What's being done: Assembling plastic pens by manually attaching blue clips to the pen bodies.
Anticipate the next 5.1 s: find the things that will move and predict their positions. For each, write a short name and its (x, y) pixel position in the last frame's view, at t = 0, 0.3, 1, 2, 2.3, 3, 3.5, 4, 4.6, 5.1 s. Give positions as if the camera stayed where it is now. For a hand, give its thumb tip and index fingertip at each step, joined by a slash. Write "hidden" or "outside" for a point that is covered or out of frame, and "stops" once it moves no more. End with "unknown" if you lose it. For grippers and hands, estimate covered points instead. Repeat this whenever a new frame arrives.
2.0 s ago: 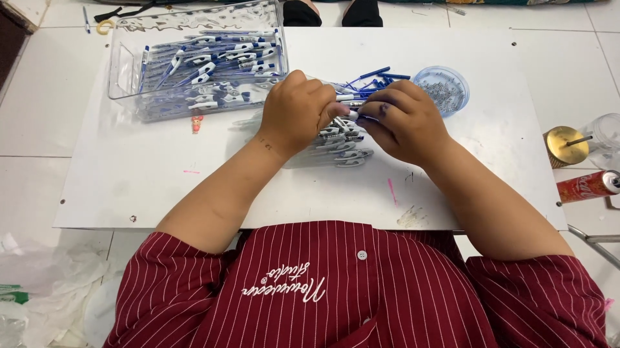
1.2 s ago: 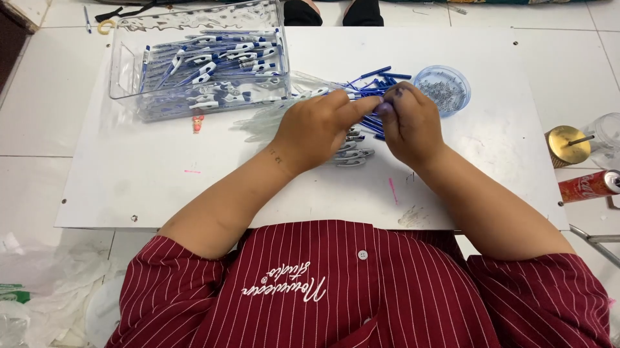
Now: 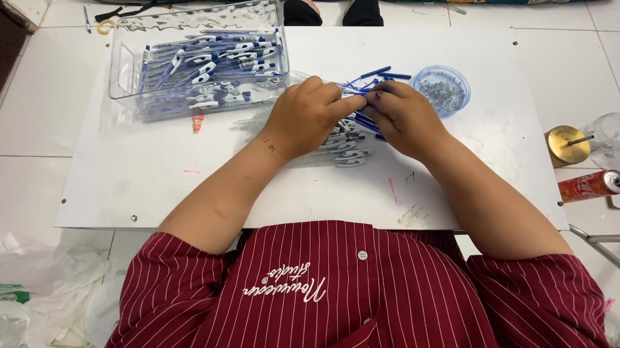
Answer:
clear pen with white clip: hidden hidden hidden hidden hidden hidden (235, 36) (355, 149) (357, 117) (360, 116)
left hand: (341, 100)/(363, 97) (339, 95)/(359, 95) (329, 83)/(353, 72) (344, 122)/(360, 109) (335, 82)/(328, 61) (275, 54)/(245, 101) (308, 68)/(286, 26) (373, 180)/(392, 113) (375, 142)/(375, 95) (351, 113)/(360, 104)
right hand: (368, 106)/(362, 100) (376, 98)/(369, 95) (379, 88)/(381, 74) (415, 62)/(411, 76) (422, 75)/(434, 77) (413, 71)/(426, 88) (387, 83)/(393, 55) (340, 158)/(343, 135) (370, 116)/(365, 113) (368, 112)/(369, 113)

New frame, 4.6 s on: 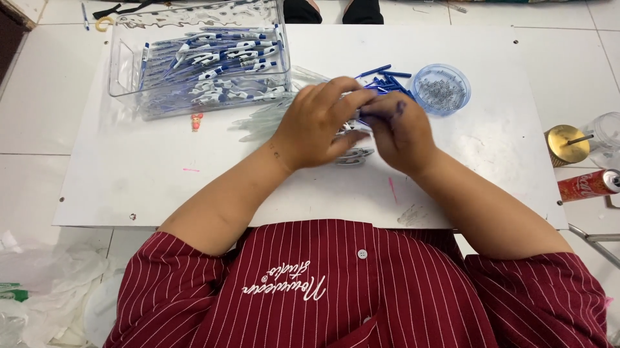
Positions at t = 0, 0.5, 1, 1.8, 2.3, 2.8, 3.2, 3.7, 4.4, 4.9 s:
clear pen with white clip: (356, 114) (359, 113) hidden hidden (335, 98) (364, 110) (360, 111) (357, 120) hidden hidden
blue plastic pen plunger: hidden (368, 106) (386, 73) hidden hidden hidden hidden hidden hidden hidden
left hand: (373, 139)/(373, 92) (349, 110)/(359, 101) (318, 84)/(342, 76) (316, 78)/(341, 71) (320, 78)/(345, 64) (366, 109)/(356, 119) (360, 118)/(354, 124) (356, 110)/(372, 95) (329, 78)/(322, 67) (277, 57)/(252, 96)
right hand: (369, 113)/(363, 110) (366, 109)/(367, 110) (405, 65)/(401, 72) (396, 77)/(392, 75) (375, 91)/(378, 74) (372, 88)/(361, 124) (370, 90)/(355, 122) (371, 100)/(361, 81) (442, 73)/(443, 64) (422, 69)/(433, 76)

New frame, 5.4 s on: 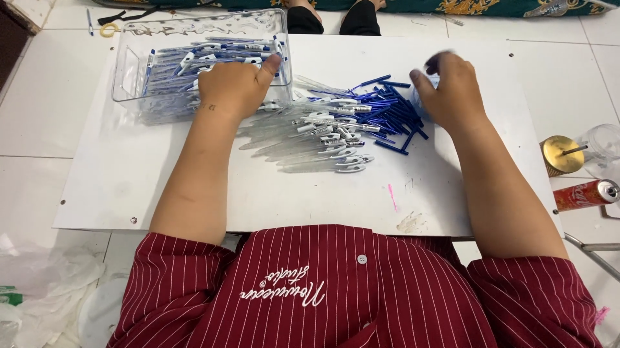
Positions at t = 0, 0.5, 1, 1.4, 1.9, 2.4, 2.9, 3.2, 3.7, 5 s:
clear pen with white clip: hidden (331, 72) (361, 111) (362, 113) (346, 110) (349, 106) (349, 104) (349, 103) (349, 101) hidden
left hand: (279, 58)/(255, 101) (314, 72)/(319, 66) (352, 116)/(359, 102) (346, 113)/(362, 101) (325, 100)/(353, 90) (322, 102)/(352, 89) (289, 72)/(313, 60) (317, 87)/(342, 69) (341, 104)/(352, 110) (325, 85)/(341, 89)
right hand: (416, 74)/(429, 66) (390, 90)/(394, 70) (378, 104)/(375, 105) (373, 107)/(368, 112) (426, 70)/(412, 98) (376, 114)/(379, 89) (407, 79)/(403, 76) (369, 105)/(372, 78) (395, 86)/(374, 78) (393, 114)/(389, 89)

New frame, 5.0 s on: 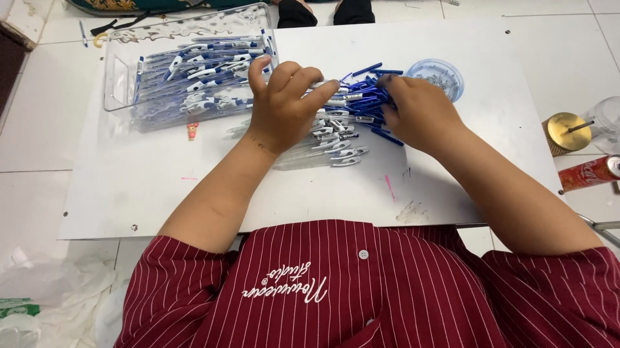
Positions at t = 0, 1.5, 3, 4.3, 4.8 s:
clear pen with white clip: hidden hidden (296, 121) (365, 114) (343, 103)
blue plastic pen plunger: hidden hidden hidden (378, 94) (414, 65)
left hand: (318, 81)/(334, 84) (261, 57)/(242, 76) (399, 194)/(397, 126) (346, 117)/(366, 99) (328, 96)/(350, 78)
right hand: (390, 107)/(384, 82) (427, 72)/(433, 67) (356, 148)/(370, 130) (383, 106)/(375, 110) (442, 54)/(433, 64)

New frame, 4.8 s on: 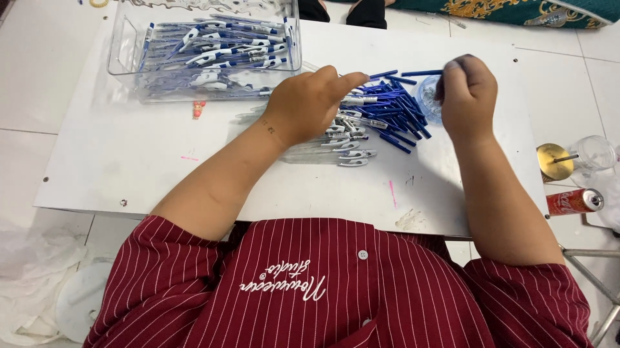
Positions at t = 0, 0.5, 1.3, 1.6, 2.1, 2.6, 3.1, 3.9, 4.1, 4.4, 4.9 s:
clear pen with white clip: (351, 100) hidden hidden (372, 112) hidden hidden hidden hidden hidden hidden hidden
left hand: (336, 90)/(364, 75) (343, 102)/(375, 87) (343, 95)/(369, 77) (379, 110)/(375, 113) (360, 98)/(378, 88) (344, 90)/(345, 69) (294, 47)/(253, 85) (334, 68)/(332, 70) (369, 116)/(373, 112) (375, 125)/(378, 104) (367, 121)/(371, 112)
right hand: (451, 67)/(441, 75) (386, 101)/(383, 91) (405, 85)/(420, 99) (395, 87)/(366, 122) (418, 72)/(390, 97) (422, 73)/(432, 78) (420, 69)/(429, 91) (411, 96)/(416, 80) (385, 122)/(381, 117) (389, 117)/(382, 113) (386, 115)/(386, 121)

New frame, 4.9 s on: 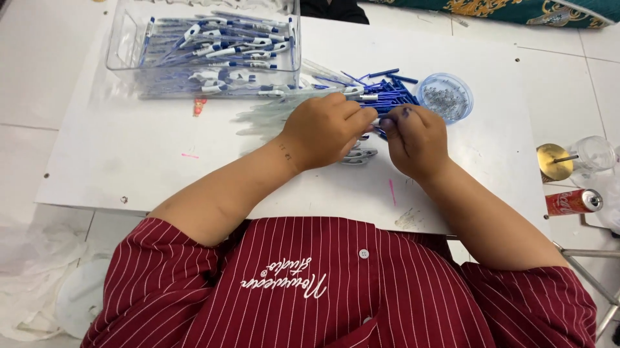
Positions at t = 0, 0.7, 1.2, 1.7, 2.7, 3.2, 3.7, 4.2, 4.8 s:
clear pen with white clip: (375, 121) hidden hidden (351, 93) (364, 106) (370, 112) (356, 95) (347, 90) (324, 98)
blue plastic pen plunger: (384, 116) (398, 95) (408, 82) hidden hidden hidden hidden hidden hidden
left hand: (367, 121)/(371, 112) (349, 104)/(373, 101) (325, 91)/(358, 84) (353, 94)/(369, 96) (342, 73)/(356, 79) (372, 109)/(365, 117) (331, 95)/(356, 87) (340, 107)/(350, 100) (286, 45)/(257, 81)
right hand: (386, 116)/(386, 122) (402, 93)/(394, 118) (435, 72)/(424, 92) (399, 84)/(392, 94) (378, 105)/(383, 92) (388, 96)/(368, 123) (382, 165)/(382, 154) (383, 185)/(384, 178) (390, 173)/(394, 167)

